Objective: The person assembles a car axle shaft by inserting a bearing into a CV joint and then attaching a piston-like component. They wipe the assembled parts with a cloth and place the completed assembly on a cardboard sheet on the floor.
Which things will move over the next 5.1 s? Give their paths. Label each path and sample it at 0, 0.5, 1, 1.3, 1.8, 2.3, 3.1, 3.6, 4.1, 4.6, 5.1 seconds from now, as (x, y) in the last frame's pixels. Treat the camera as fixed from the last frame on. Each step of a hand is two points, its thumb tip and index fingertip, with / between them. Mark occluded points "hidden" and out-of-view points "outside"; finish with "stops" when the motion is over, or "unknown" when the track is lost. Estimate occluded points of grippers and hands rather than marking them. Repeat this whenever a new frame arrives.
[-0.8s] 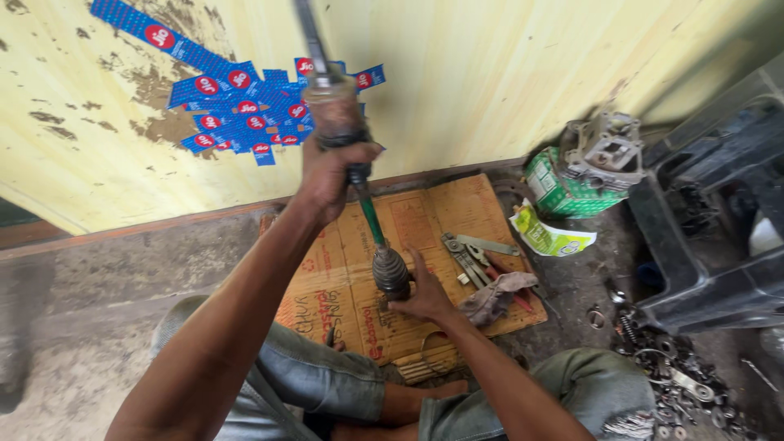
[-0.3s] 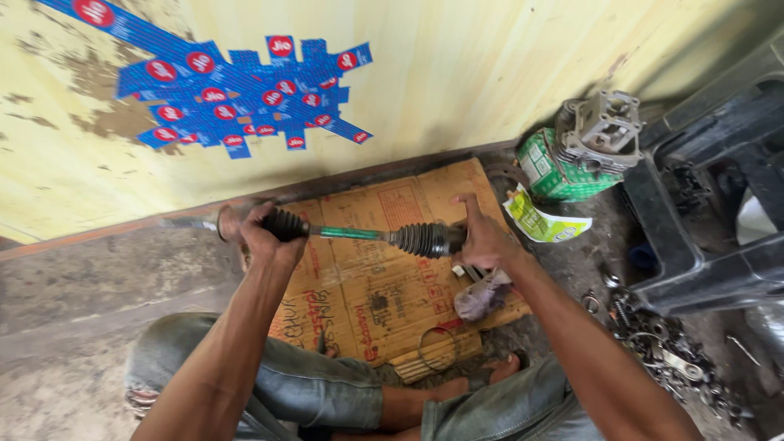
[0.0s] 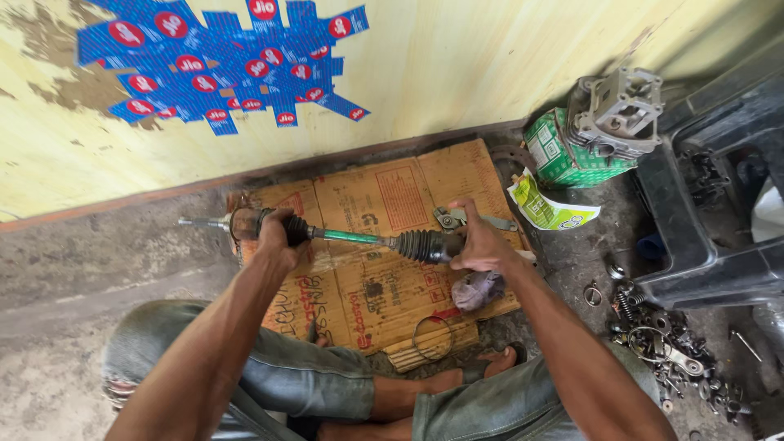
pale purple cloth rag: (477, 290) (477, 290) (491, 247) (431, 235) (444, 251) (440, 246) (448, 234) (450, 271) (439, 252) (442, 251) (441, 269)
left hand: (289, 210)/(292, 216) (375, 262)/(366, 241) (424, 264)/(418, 228) (419, 261)/(416, 224) (421, 263)/(419, 221) (419, 264)/(419, 224) (418, 264)/(420, 226) (420, 265)/(421, 223) (420, 258)/(422, 225) (421, 264)/(427, 223) (414, 258)/(417, 224)
right hand: (456, 265)/(454, 205) (468, 266)/(489, 215) (504, 240)/(503, 224) (432, 261)/(442, 217) (443, 264)/(441, 247) (438, 268)/(442, 232) (442, 254)/(441, 230) (447, 281)/(441, 271) (440, 248)/(443, 231) (436, 225)/(437, 215) (430, 249)/(431, 225)

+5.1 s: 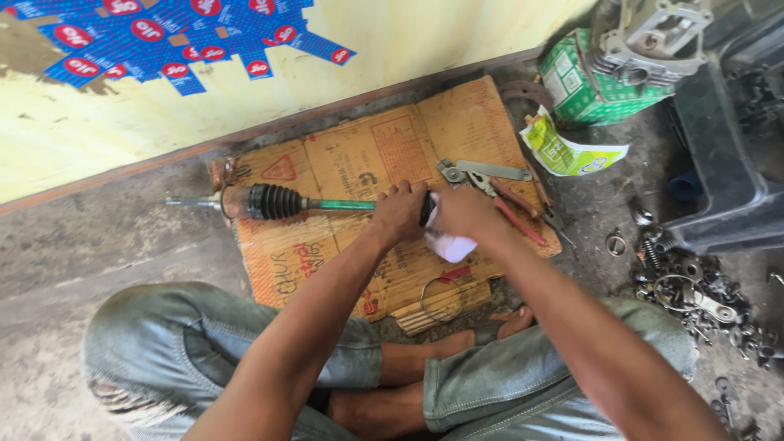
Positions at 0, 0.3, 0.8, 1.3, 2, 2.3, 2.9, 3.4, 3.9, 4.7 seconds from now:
axle shaft with black rubber boots: (333, 205) (336, 214) (335, 215) (334, 222) stops
pale purple cloth rag: (448, 241) (451, 238) (448, 257) (460, 265) (464, 253) (464, 254) (456, 245) (449, 245) (465, 222) (455, 241)
left hand: (420, 227)/(421, 190) (422, 243)/(428, 195) (424, 245)/(424, 196) (428, 255)/(424, 195) (426, 260)/(425, 208) (426, 258)/(425, 207) (429, 256)/(423, 211) (431, 258)/(422, 205) (428, 251)/(423, 210) (431, 251)/(429, 204)
right hand: (437, 217)/(437, 190) (443, 205)/(439, 192) (447, 247)/(430, 184) (447, 250)/(430, 186) (453, 247)/(424, 193) (451, 240)/(418, 198) (444, 254)/(447, 176) (447, 243)/(429, 194) (457, 222)/(461, 175) (447, 234)/(434, 198)

